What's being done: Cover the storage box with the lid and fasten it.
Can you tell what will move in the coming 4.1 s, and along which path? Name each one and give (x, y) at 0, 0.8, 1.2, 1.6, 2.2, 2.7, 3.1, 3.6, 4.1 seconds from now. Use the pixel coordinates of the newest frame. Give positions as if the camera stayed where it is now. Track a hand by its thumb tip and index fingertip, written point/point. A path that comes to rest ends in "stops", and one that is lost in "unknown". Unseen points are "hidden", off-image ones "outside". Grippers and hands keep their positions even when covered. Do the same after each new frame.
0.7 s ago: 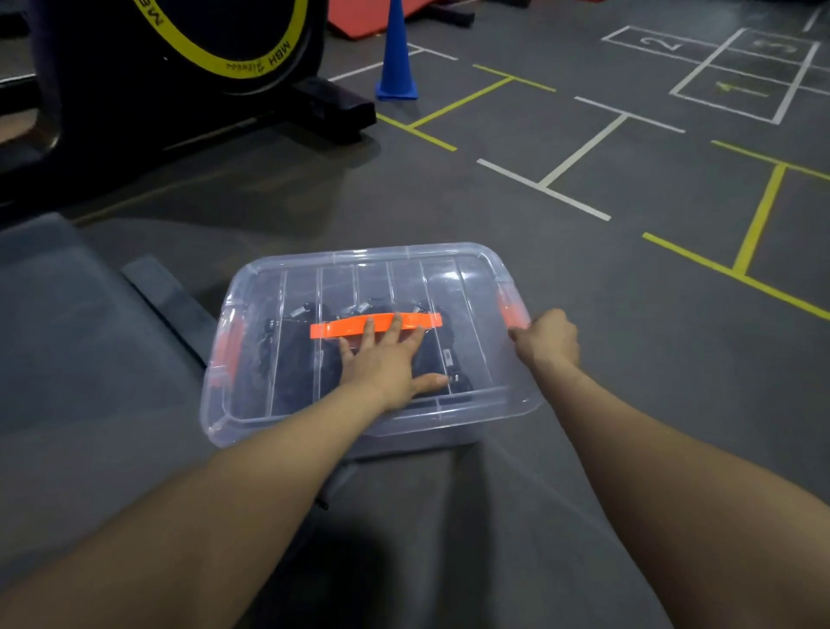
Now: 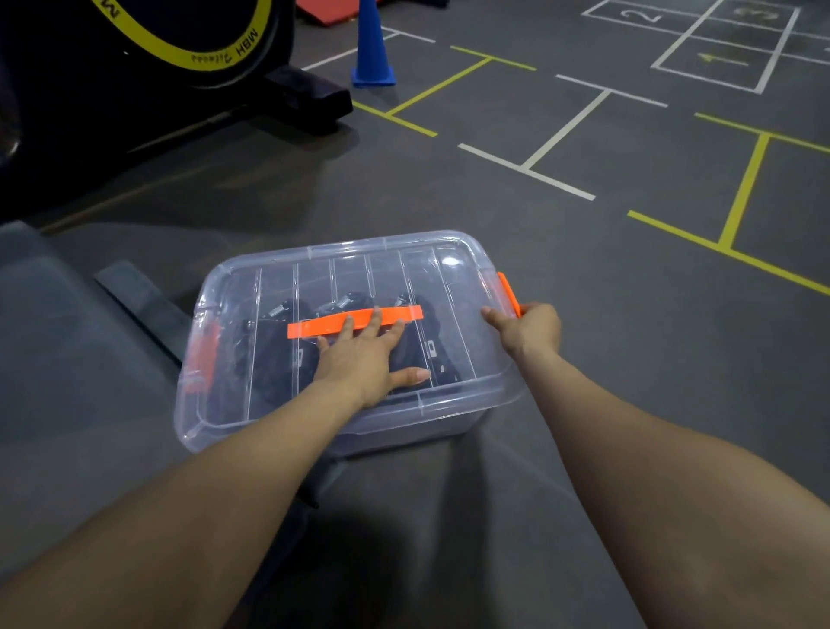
clear lidded storage box with orange handle and latches: (351, 337) (372, 336) (367, 336) (367, 336) (353, 346) (355, 339) (324, 296) (276, 272) (277, 275)
left hand: (427, 371)/(403, 313) (194, 362)/(167, 355) (210, 355)/(191, 369) (204, 358)/(201, 359) (286, 414)/(279, 385) (301, 428)/(282, 398) (288, 368)/(275, 350) (283, 347)/(266, 334) (280, 343)/(266, 330)
right hand: (482, 306)/(502, 323) (248, 368)/(269, 322) (247, 377)/(268, 325) (248, 379)/(269, 333) (321, 432)/(331, 372) (395, 384)/(373, 372) (369, 325)/(357, 322) (341, 287)/(329, 284) (339, 304)/(331, 297)

